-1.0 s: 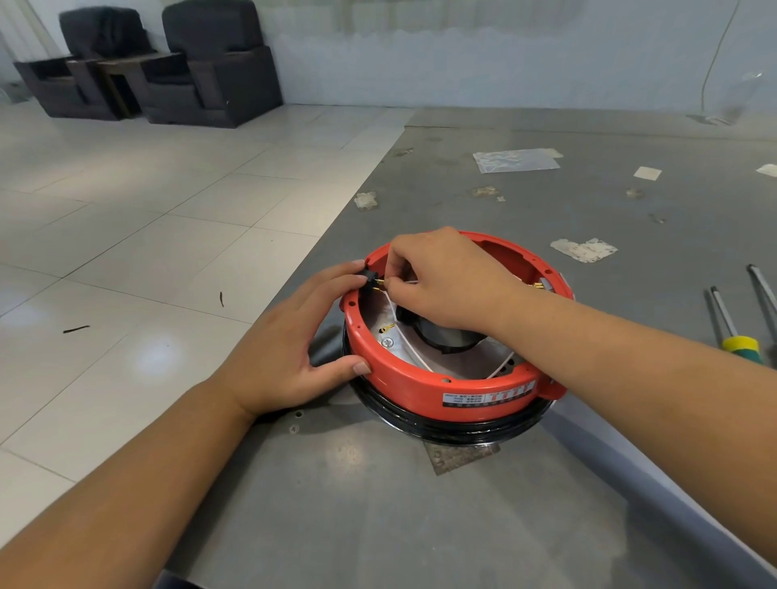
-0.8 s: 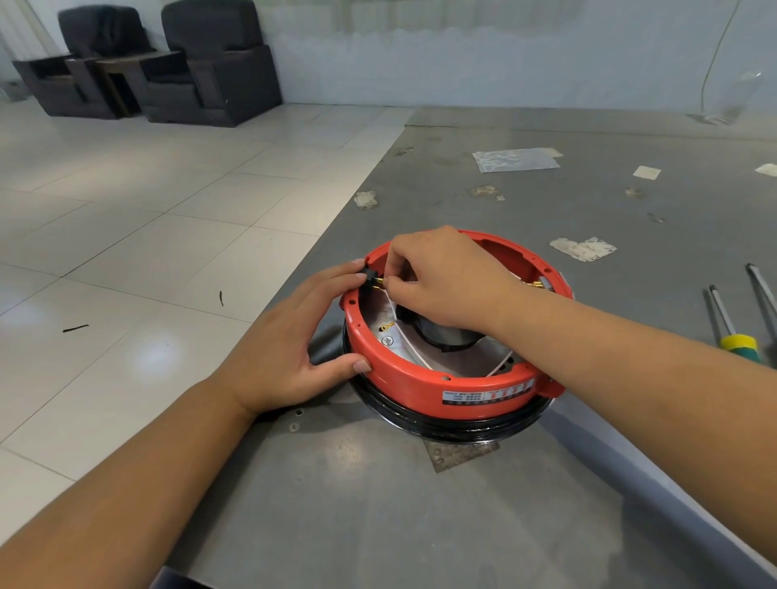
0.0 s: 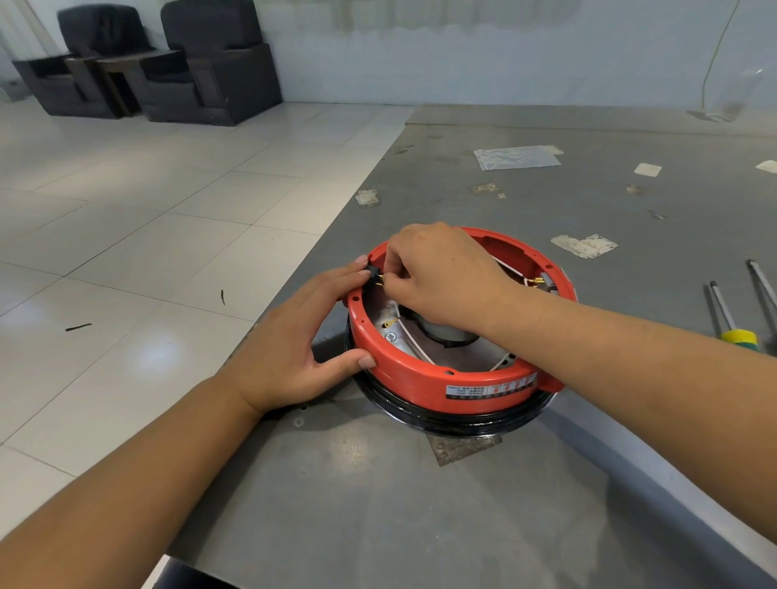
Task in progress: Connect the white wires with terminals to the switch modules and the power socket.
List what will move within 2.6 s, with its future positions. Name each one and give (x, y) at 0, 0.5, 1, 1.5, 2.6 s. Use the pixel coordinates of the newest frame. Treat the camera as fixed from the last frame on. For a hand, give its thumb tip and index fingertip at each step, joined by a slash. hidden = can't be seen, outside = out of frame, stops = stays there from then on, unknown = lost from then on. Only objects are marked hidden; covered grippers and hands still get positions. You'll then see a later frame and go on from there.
round red and black appliance base with white wires: (458, 328) (458, 328) (458, 320) (475, 326) (537, 315)
left hand: (375, 350)/(369, 272) (375, 352)/(369, 271) (396, 360)/(376, 268) (475, 253)/(475, 227) (554, 310)/(534, 286)
right hand: (390, 271)/(396, 279) (390, 268)/(395, 276) (417, 303)/(428, 315) (501, 350)/(518, 365) (649, 280)/(683, 272)

